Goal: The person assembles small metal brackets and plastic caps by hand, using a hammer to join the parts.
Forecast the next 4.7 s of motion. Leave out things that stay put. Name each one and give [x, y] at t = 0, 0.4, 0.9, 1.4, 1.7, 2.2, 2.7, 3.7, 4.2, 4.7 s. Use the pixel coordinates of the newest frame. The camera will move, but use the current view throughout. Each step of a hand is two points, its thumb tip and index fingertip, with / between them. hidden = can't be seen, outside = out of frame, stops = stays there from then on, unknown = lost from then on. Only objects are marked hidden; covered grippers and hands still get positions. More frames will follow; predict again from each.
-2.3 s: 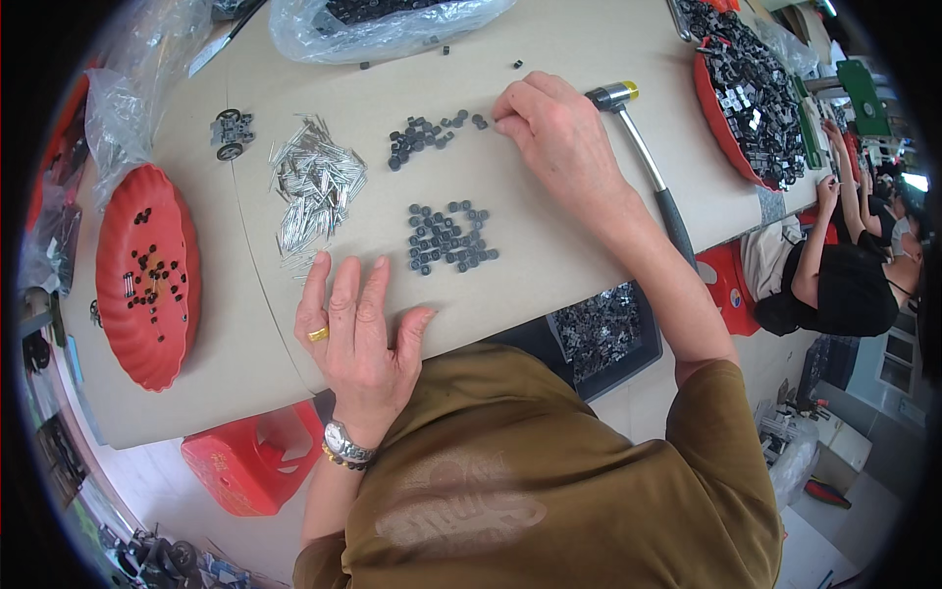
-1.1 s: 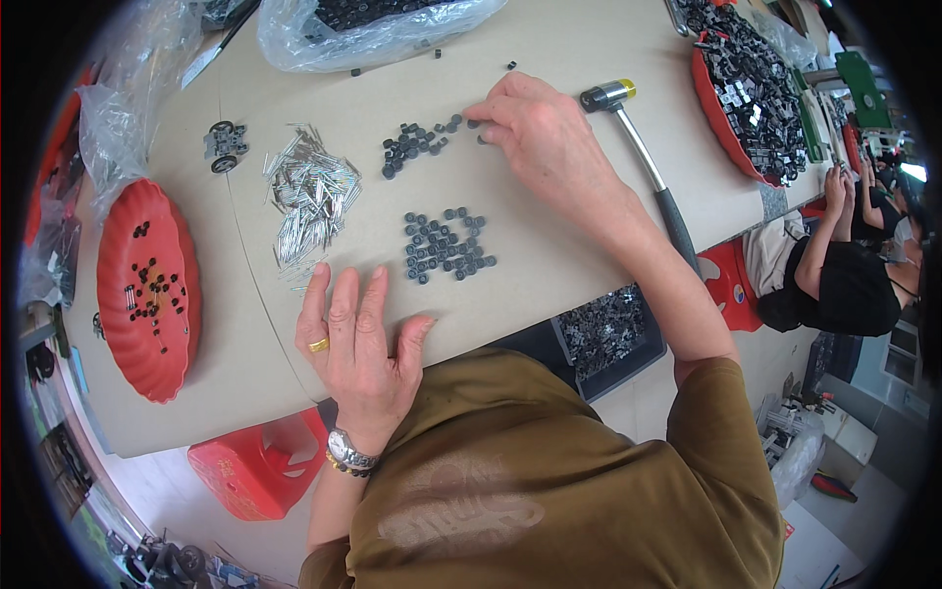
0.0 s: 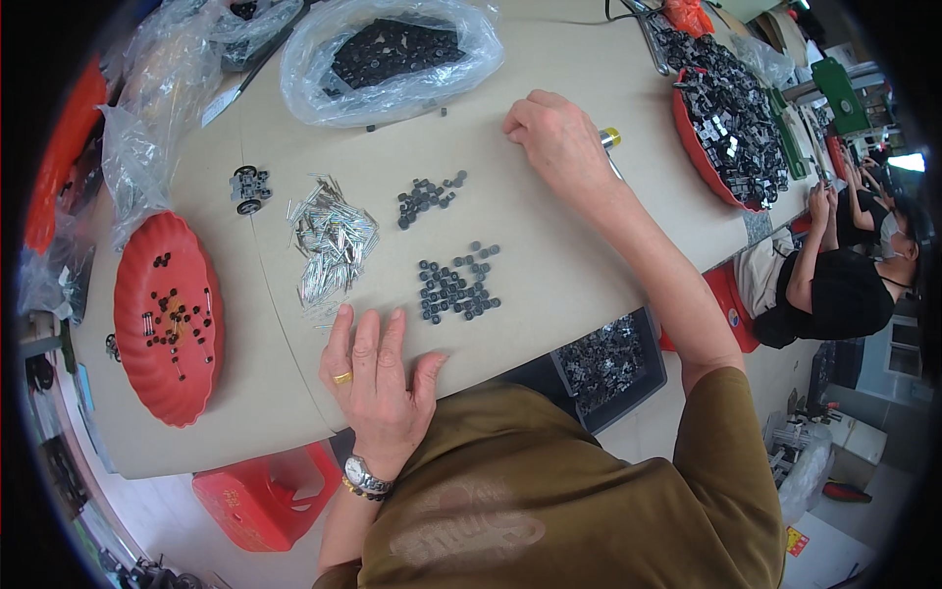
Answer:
small black plastic cap: [508, 134] [513, 155] [498, 207] [496, 227] stops
small black plastic cap: [443, 112] [443, 112] [443, 112] [443, 112] [465, 142] [504, 199] [513, 241] stops
small black plastic cap: [369, 128] [369, 128] [369, 128] [369, 128] [369, 128] [369, 128] [369, 128] [482, 193] [539, 231] hidden
right hand: [523, 128]/[519, 128] [530, 150]/[521, 141] [512, 200]/[511, 196] [503, 195]/[501, 196] [462, 112]/[445, 109] [517, 187]/[519, 185] [536, 230]/[535, 222] [403, 127]/[399, 122] [549, 228]/[548, 223] [462, 193]/[458, 185]

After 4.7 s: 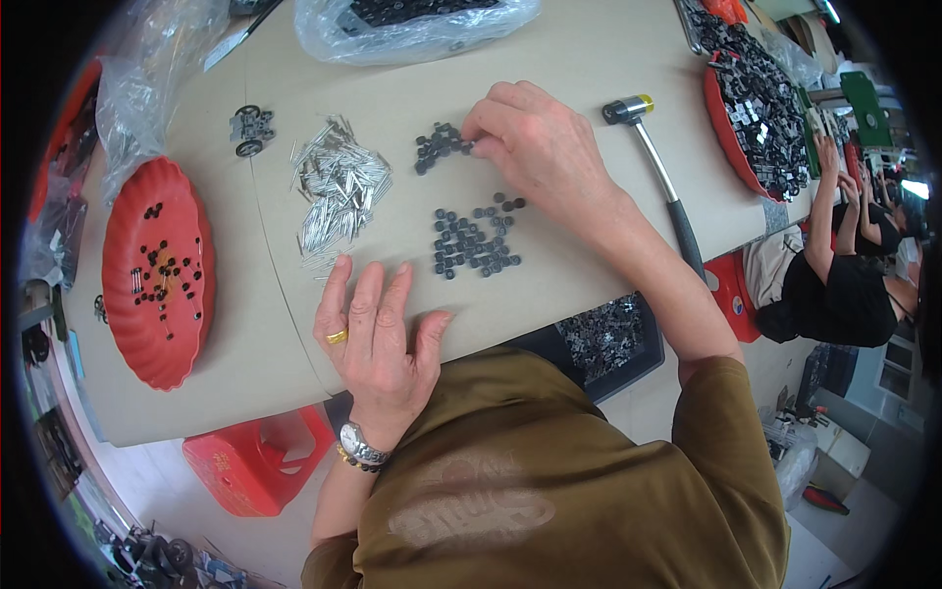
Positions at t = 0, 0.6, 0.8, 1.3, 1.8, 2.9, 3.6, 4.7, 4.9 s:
right hand: [484, 142]/[480, 134] [501, 144]/[490, 139] [493, 156]/[465, 142] [529, 140]/[491, 123] [490, 176]/[463, 150] [463, 138]/[467, 128] [480, 161]/[484, 160] [499, 158]/[501, 157] [494, 132]/[498, 129]

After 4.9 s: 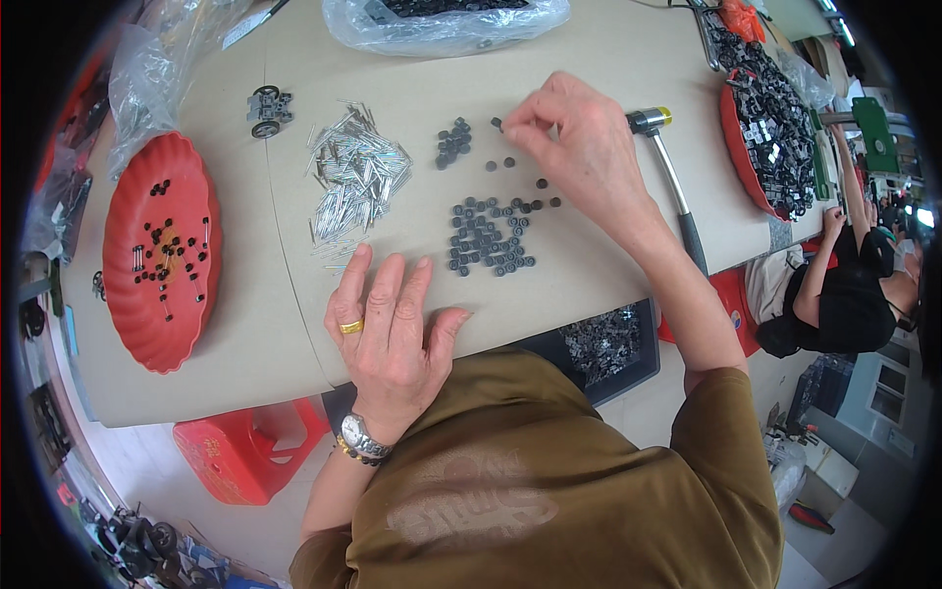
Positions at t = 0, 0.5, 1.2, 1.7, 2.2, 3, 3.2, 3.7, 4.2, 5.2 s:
right hand: [517, 133]/[520, 130] [517, 127]/[524, 123] [515, 128]/[517, 128] [523, 117]/[522, 108] [521, 117]/[518, 113] [520, 199]/[487, 180] [505, 180]/[466, 166] [473, 164]/[466, 157] [516, 139]/[508, 129] [516, 163]/[478, 157]

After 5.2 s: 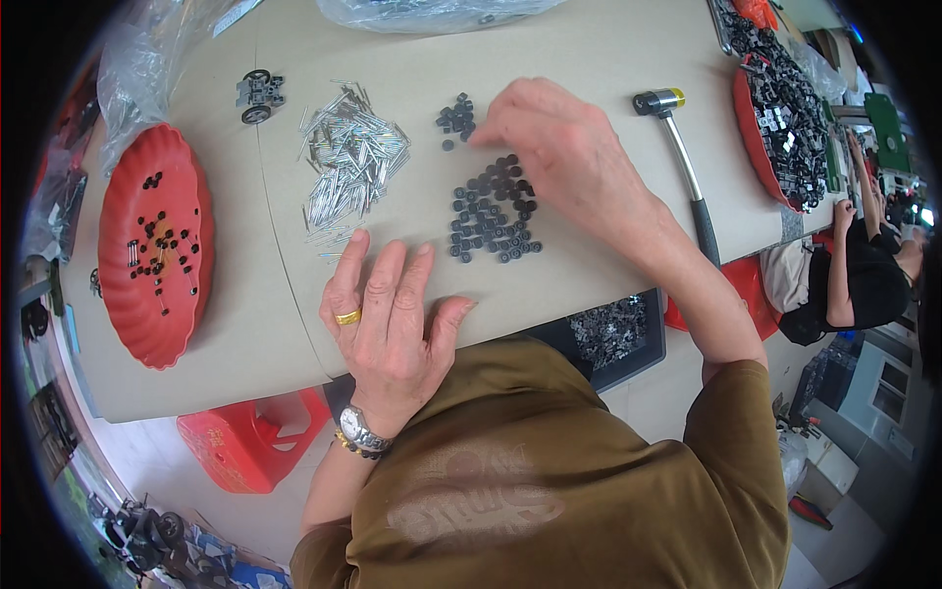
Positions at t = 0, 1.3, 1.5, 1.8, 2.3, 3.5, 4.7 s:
right hand: [521, 143]/[481, 137] [465, 137]/[459, 137] [467, 147]/[471, 144] [469, 165]/[474, 161] [472, 140]/[473, 142] [481, 125]/[487, 116] [523, 153]/[486, 139]

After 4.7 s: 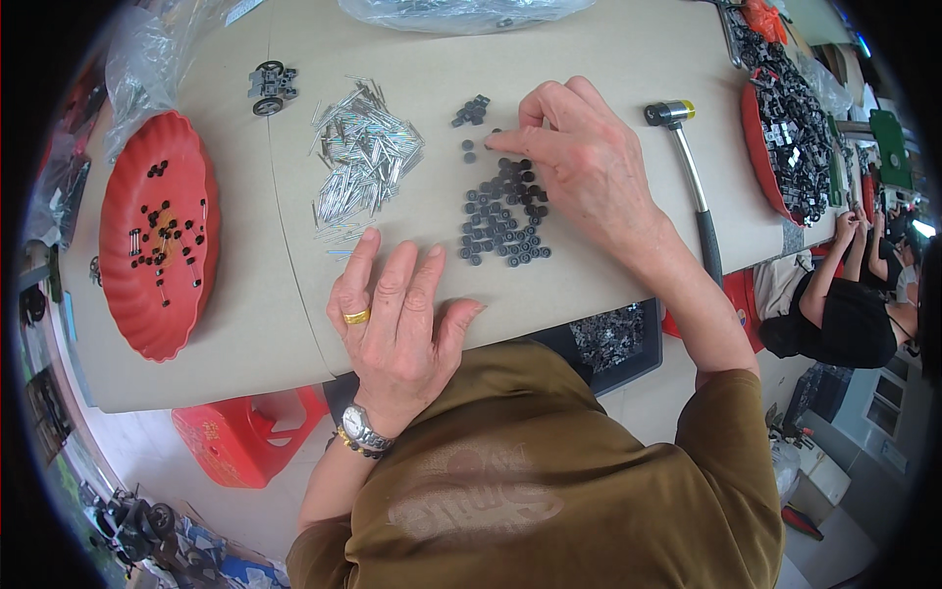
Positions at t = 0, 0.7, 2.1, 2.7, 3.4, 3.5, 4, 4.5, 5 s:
right hand: [535, 157]/[498, 143] [511, 148]/[507, 141] [493, 123]/[494, 116] [533, 118]/[535, 120] [500, 98]/[497, 94] [505, 99]/[503, 97] [518, 89]/[512, 79] [482, 89]/[481, 88] [468, 87]/[465, 81]

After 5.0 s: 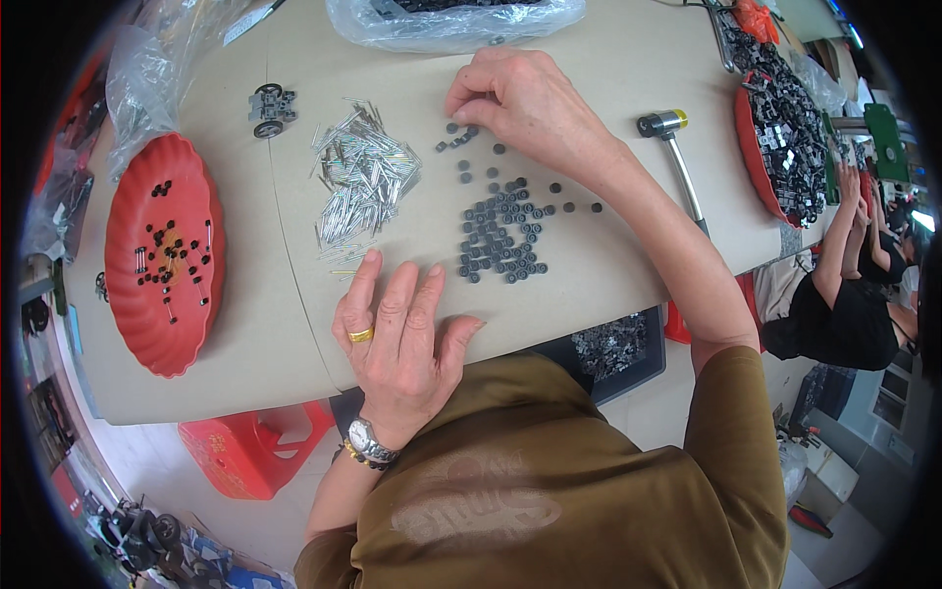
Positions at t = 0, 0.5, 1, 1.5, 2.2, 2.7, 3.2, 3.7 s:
small black plastic cap: [440, 147] [440, 147] [440, 147] [440, 147] [440, 147] [440, 147] [442, 144] [458, 161]
right hand: [462, 106]/[460, 100] [494, 103]/[454, 101] [525, 125]/[468, 124] [541, 172]/[493, 153] [487, 147]/[488, 140] [482, 126]/[479, 122] [455, 126]/[448, 120] [490, 117]/[472, 114]

